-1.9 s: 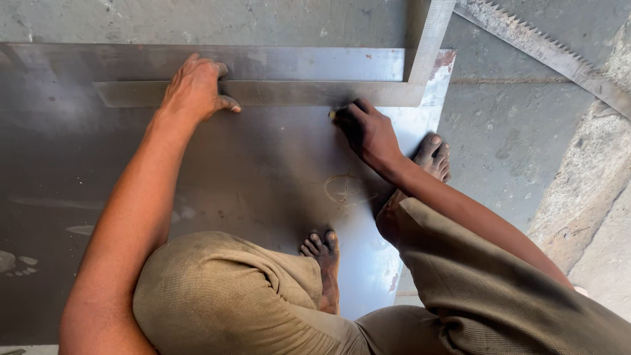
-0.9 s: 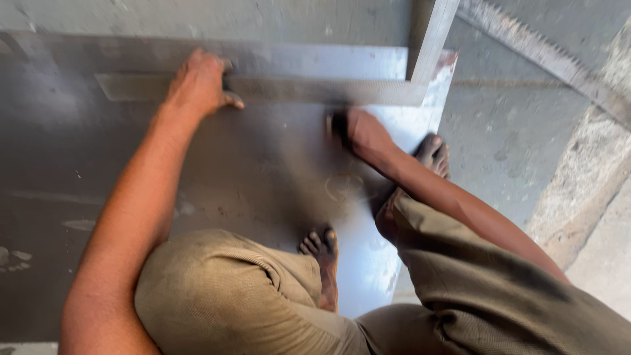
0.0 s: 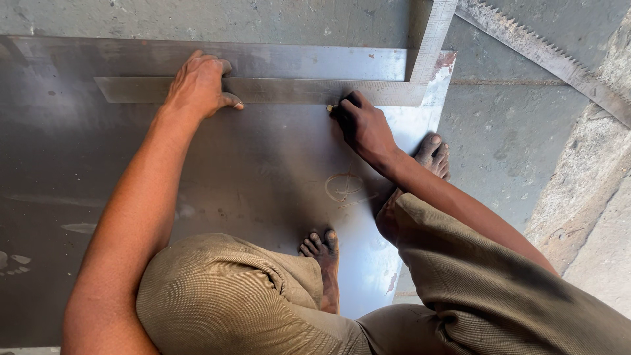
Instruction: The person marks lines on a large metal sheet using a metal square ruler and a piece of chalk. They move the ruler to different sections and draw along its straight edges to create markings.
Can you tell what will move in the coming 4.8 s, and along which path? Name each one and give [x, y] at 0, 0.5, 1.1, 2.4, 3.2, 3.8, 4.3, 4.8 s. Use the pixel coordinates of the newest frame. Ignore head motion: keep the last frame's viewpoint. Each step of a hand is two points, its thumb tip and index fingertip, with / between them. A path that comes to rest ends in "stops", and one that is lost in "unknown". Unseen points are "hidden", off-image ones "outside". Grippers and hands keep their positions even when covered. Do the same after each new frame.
L-shaped metal square ruler: [322, 92] [265, 85] [227, 88] [244, 93] stops
small yellowish chalk piece: [330, 108] [419, 124] [333, 145] [282, 111] [282, 109] [279, 110] [292, 180] [267, 108]
left hand: [238, 110]/[226, 77] [187, 107]/[166, 61] [154, 105]/[126, 68] [158, 110]/[134, 72] stops
right hand: [337, 118]/[341, 112] [426, 122]/[430, 123] [339, 154]/[338, 142] [291, 118]/[289, 109] [294, 115]/[294, 112] [288, 119]/[287, 110] [291, 160]/[292, 162] [276, 117]/[273, 108]

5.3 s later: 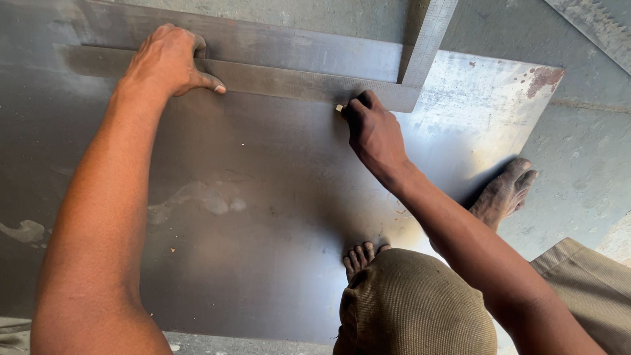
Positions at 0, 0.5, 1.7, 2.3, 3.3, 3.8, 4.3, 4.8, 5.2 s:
small yellowish chalk piece: [339, 108] [341, 108] [331, 106] [339, 176] [348, 136] [329, 108] [325, 103] [326, 111] [324, 102]
left hand: [221, 94]/[199, 55] [220, 94]/[198, 54] [220, 93]/[197, 57] [222, 93]/[200, 51] [219, 91]/[204, 48] [220, 91]/[207, 49] [221, 91]/[207, 56] [222, 92]/[210, 48] [220, 91]/[209, 47]
right hand: [353, 118]/[352, 117] [349, 119]/[348, 111] [341, 118]/[340, 108] [338, 153]/[336, 149] [357, 150]/[355, 143] [340, 121]/[337, 110] [334, 110]/[336, 106] [337, 131]/[335, 126] [334, 112]/[332, 106]

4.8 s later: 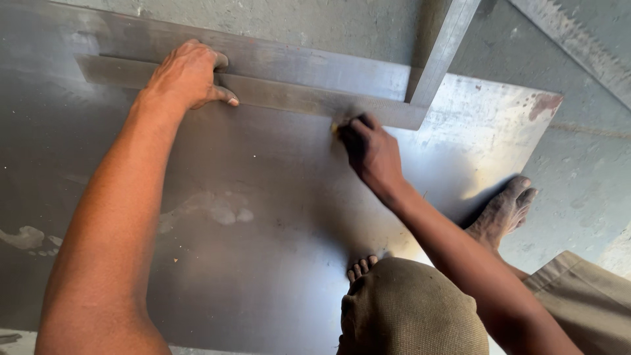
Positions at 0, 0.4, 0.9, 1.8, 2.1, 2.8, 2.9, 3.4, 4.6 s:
L-shaped metal square ruler: [314, 102] [316, 102] [313, 101] [313, 101] [313, 101] [311, 101] [311, 101] [309, 107] [265, 101]
small yellowish chalk piece: [335, 129] [335, 121] [345, 141] [322, 119] [322, 118] [323, 121] [324, 120] [448, 97] [437, 110]
left hand: [234, 108]/[224, 65] [232, 106]/[224, 64] [233, 106]/[225, 63] [232, 107]/[224, 63] [233, 107]/[226, 65] [231, 109]/[224, 65] [232, 109]/[224, 66] [231, 112]/[221, 73] [184, 112]/[162, 72]
right hand: [345, 149]/[343, 144] [344, 131]/[342, 125] [357, 156]/[352, 153] [333, 126]/[331, 123] [335, 127]/[330, 125] [333, 128]/[329, 121] [334, 128]/[331, 121] [440, 112]/[443, 106] [428, 125]/[444, 112]

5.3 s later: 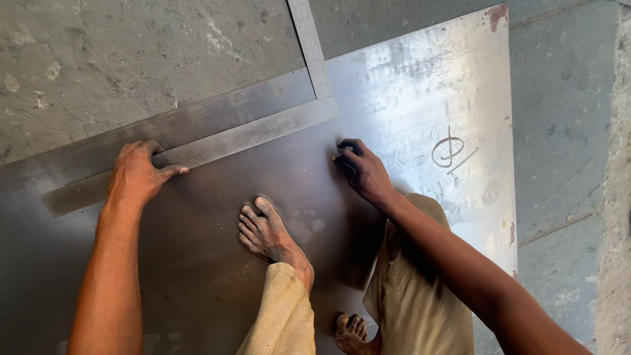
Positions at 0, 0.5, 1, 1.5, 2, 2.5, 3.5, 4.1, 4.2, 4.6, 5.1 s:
small yellowish chalk piece: [335, 159] [310, 145] [299, 134] [315, 169] [300, 133] [302, 148] [289, 137] [310, 182] [308, 186] [282, 138] [316, 193]
left hand: [185, 173]/[159, 150] [190, 171]/[163, 150] [194, 171]/[164, 150] [195, 169]/[164, 140] [196, 172]/[167, 146] [194, 170]/[166, 144] [195, 171]/[167, 146] [196, 170]/[166, 145] [196, 171]/[167, 144] [196, 170]/[168, 146] [196, 168]/[167, 140]
right hand: [339, 163]/[338, 155] [310, 146]/[309, 139] [305, 139]/[304, 133] [325, 175]/[323, 171] [306, 139]/[307, 133] [309, 156]/[310, 151] [296, 141]/[298, 133] [307, 172]/[312, 168] [308, 178]/[310, 173] [287, 144]/[287, 135] [311, 174]/[313, 171]

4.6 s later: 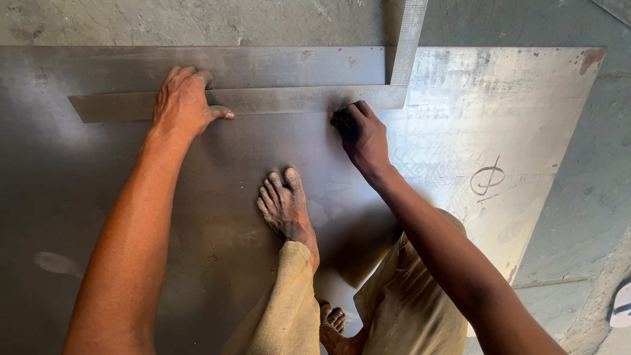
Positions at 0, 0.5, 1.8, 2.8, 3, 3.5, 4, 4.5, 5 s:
small yellowish chalk piece: [333, 116] [341, 181] [324, 115] [324, 115] [324, 114] [340, 143] [313, 115] [321, 145] [314, 114]
right hand: [336, 123]/[340, 115] [341, 160]/[345, 158] [331, 124]/[334, 117] [330, 121]/[333, 113] [330, 121]/[333, 116] [344, 153]/[346, 145] [318, 122]/[321, 116] [322, 151]/[329, 140] [317, 119]/[323, 116]

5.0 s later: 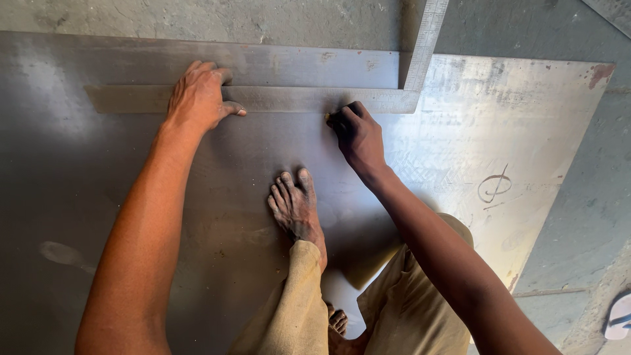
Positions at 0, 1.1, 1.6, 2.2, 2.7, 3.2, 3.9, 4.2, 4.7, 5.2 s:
L-shaped metal square ruler: [317, 100] [308, 101] [306, 102] [316, 98] [225, 101] [229, 102] stops
small yellowish chalk piece: [328, 116] [391, 147] [523, 132] [375, 159] [355, 154] [345, 150] [276, 118] [273, 117] [274, 127] [260, 117]
left hand: [243, 117]/[227, 80] [234, 114]/[215, 77] [232, 115]/[213, 80] [237, 114]/[219, 79] [155, 123]/[124, 85] [156, 122]/[129, 84] [159, 120]/[134, 83] stops
right hand: [331, 121]/[337, 118] [398, 158]/[398, 152] [518, 137]/[520, 139] [379, 159]/[381, 155] [359, 160]/[358, 151] [350, 157]/[349, 146] [281, 129]/[280, 119] [283, 124]/[282, 118] [284, 140]/[284, 134] [270, 127]/[267, 117]

